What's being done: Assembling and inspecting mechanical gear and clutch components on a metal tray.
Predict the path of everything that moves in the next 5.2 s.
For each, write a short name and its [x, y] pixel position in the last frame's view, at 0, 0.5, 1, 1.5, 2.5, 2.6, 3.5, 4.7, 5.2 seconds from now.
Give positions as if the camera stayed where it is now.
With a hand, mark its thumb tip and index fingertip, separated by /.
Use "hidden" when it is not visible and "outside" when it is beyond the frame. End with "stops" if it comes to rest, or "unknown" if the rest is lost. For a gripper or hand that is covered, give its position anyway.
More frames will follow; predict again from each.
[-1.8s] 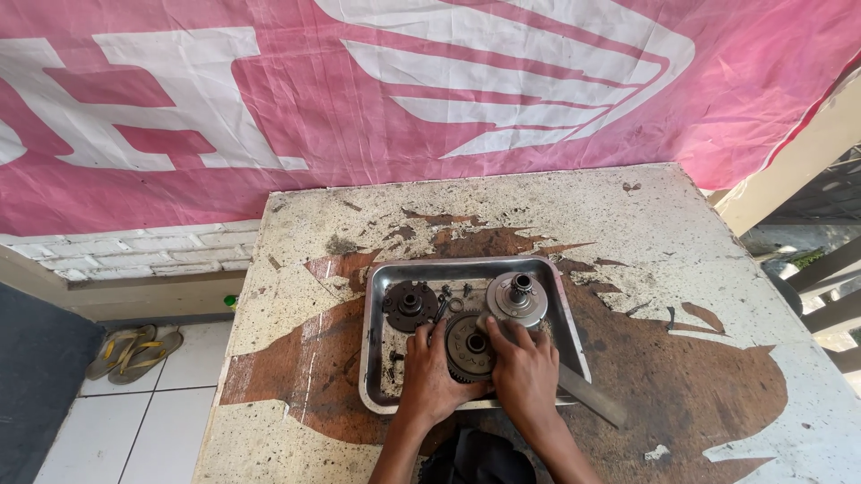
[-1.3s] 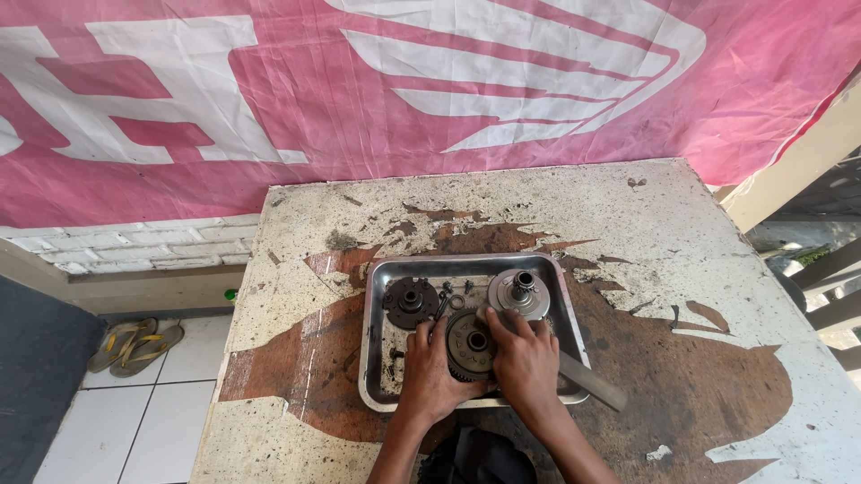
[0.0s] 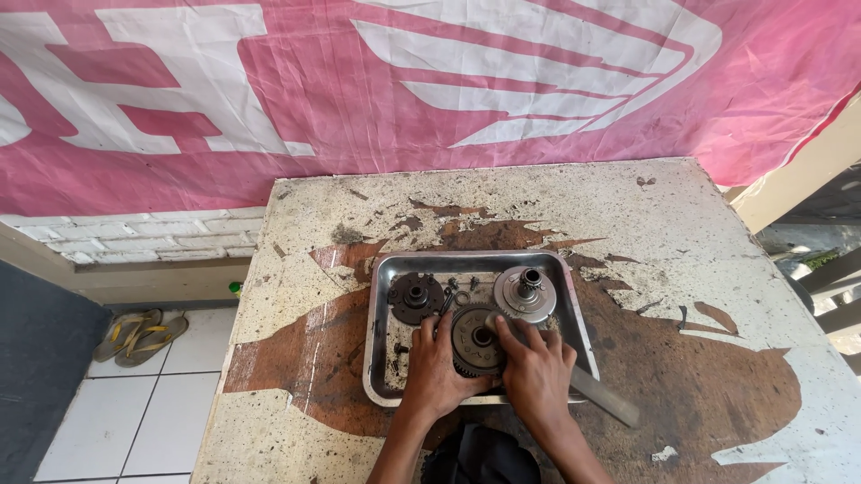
flat metal file: [583, 383] [591, 431] [575, 357] [579, 360] [570, 357] [576, 363] [581, 353] [585, 379] [588, 406]
right hand: [511, 350]/[499, 317] [518, 398]/[502, 356] [510, 333]/[487, 303] [511, 324]/[497, 300] [495, 342]/[483, 318] [501, 347]/[489, 323] [512, 340]/[494, 315] [523, 380]/[496, 344] [522, 392]/[499, 355]

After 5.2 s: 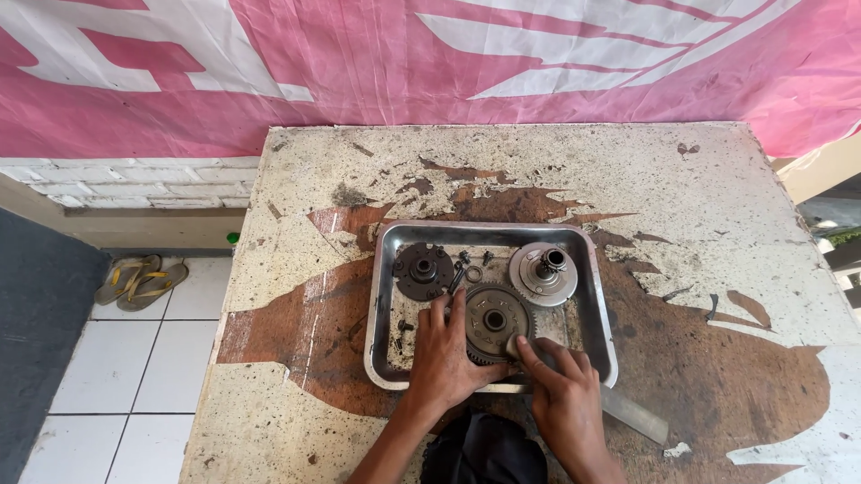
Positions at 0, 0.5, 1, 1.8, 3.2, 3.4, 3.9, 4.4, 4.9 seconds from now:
flat metal file: [612, 402] [606, 361] [589, 332] [600, 377] [597, 348] [614, 389] [598, 347] [611, 400] [598, 376]
right hand: [539, 380]/[517, 341] [527, 329]/[515, 301] [511, 301]/[499, 277] [520, 344]/[508, 313] [523, 314]/[508, 285] [532, 352]/[517, 321] [519, 312]/[506, 287] [529, 362]/[513, 330] [514, 333]/[508, 301]

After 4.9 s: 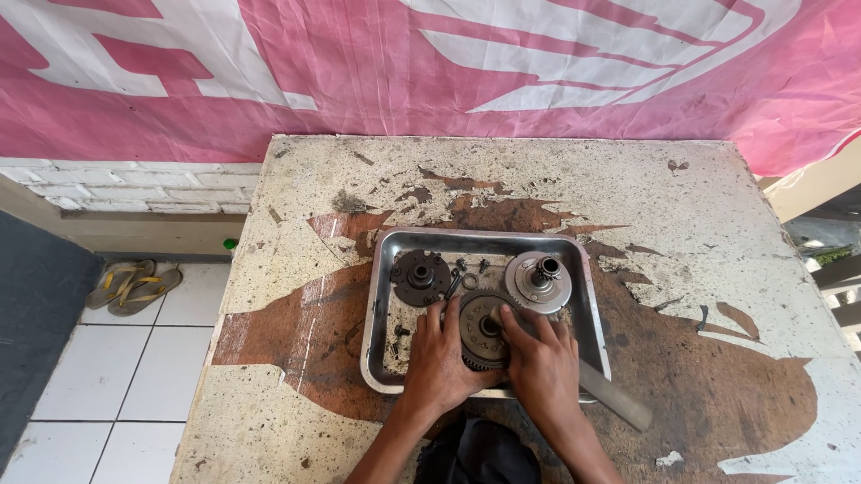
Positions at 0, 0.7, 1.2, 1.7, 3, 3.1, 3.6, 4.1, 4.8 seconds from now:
flat metal file: [592, 383] [597, 376] [593, 373] [606, 355] [592, 356] [602, 384] [590, 349] [601, 377] [592, 366]
right hand: [510, 339]/[504, 308] [514, 336]/[515, 306] [498, 341]/[504, 319] [507, 335]/[514, 313] [498, 309]/[508, 293] [505, 333]/[514, 314] [498, 301]/[510, 285] [506, 328]/[516, 308] [500, 318]/[510, 298]

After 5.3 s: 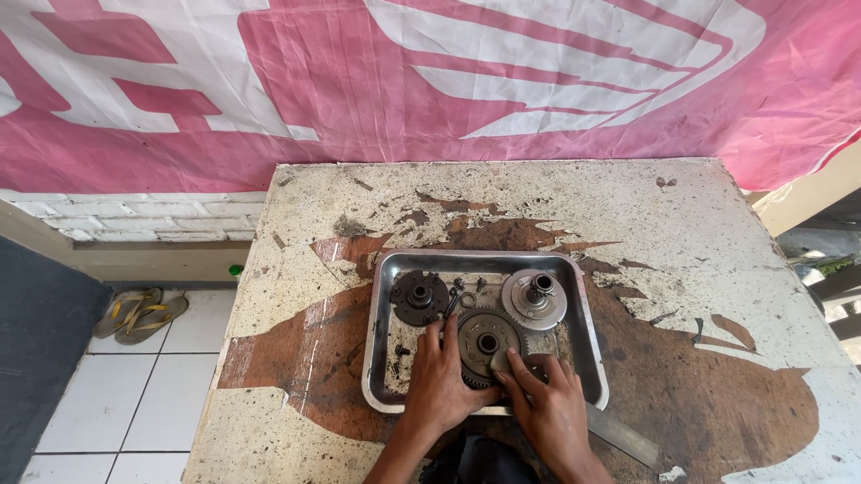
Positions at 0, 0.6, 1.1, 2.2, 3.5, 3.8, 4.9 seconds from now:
flat metal file: [599, 423] [595, 416] [582, 371] [598, 410] [600, 414] [576, 357] [601, 407]
right hand: [503, 380]/[509, 356] [502, 364]/[510, 345] [490, 318]/[502, 307] [503, 359]/[513, 338] [503, 373]/[508, 348] [486, 317]/[492, 302] [509, 366]/[513, 343]

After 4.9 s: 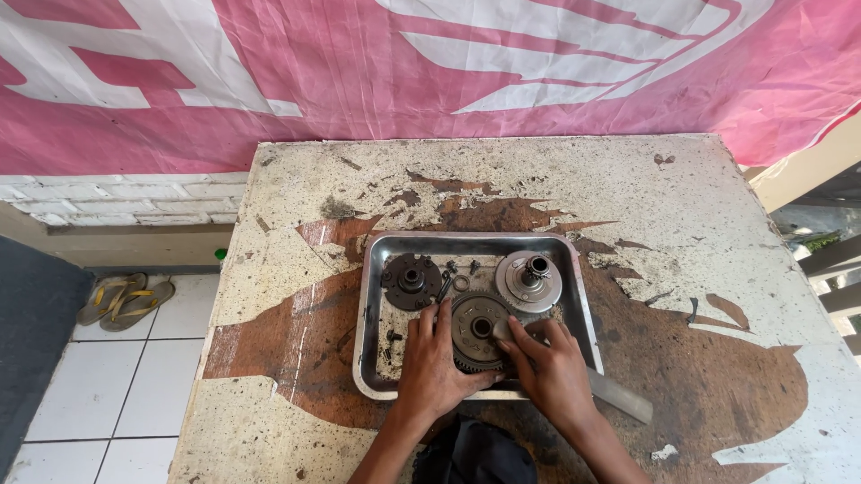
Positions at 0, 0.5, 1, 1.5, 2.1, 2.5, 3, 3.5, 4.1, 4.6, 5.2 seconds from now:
flat metal file: [599, 386] [600, 400] [593, 381] [588, 364] [590, 364] [605, 416] [594, 384] [575, 345] [571, 322] [585, 350] [588, 359]
right hand: [506, 347]/[509, 323] [507, 348]/[512, 327] [505, 322]/[514, 303] [502, 305]/[511, 290] [500, 304]/[509, 289] [508, 362]/[515, 341] [497, 333]/[505, 311] [478, 304]/[487, 283] [482, 309]/[485, 286] [496, 332]/[499, 309] [499, 342]/[499, 313]

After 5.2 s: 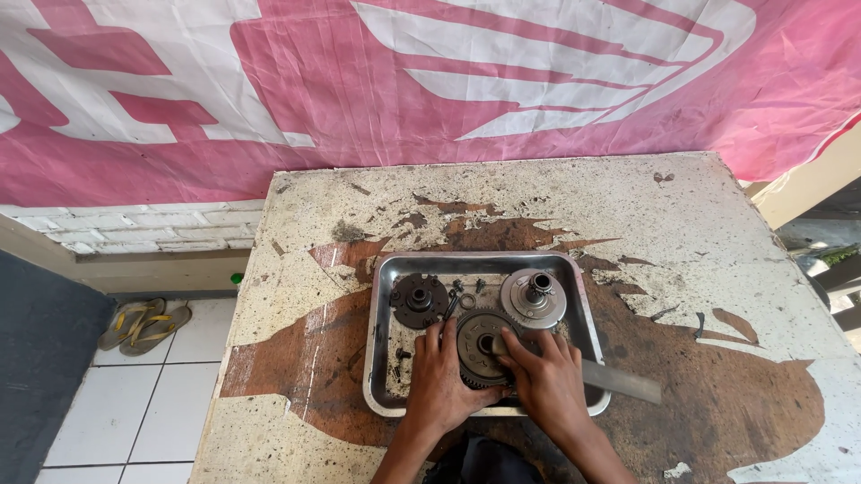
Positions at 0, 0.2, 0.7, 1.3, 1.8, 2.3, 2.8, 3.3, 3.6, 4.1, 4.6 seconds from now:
flat metal file: [595, 375] [575, 340] [597, 387] [601, 406] [596, 390] [583, 363] [578, 356] [607, 404] [577, 359] [590, 374] [607, 407]
right hand: [506, 359]/[505, 331] [489, 316]/[491, 294] [506, 348]/[510, 322] [506, 366]/[512, 340] [505, 352]/[506, 325] [490, 329]/[495, 307] [486, 321]/[488, 300] [509, 362]/[510, 337] [485, 325]/[488, 303] [495, 336]/[498, 315] [510, 362]/[512, 341]

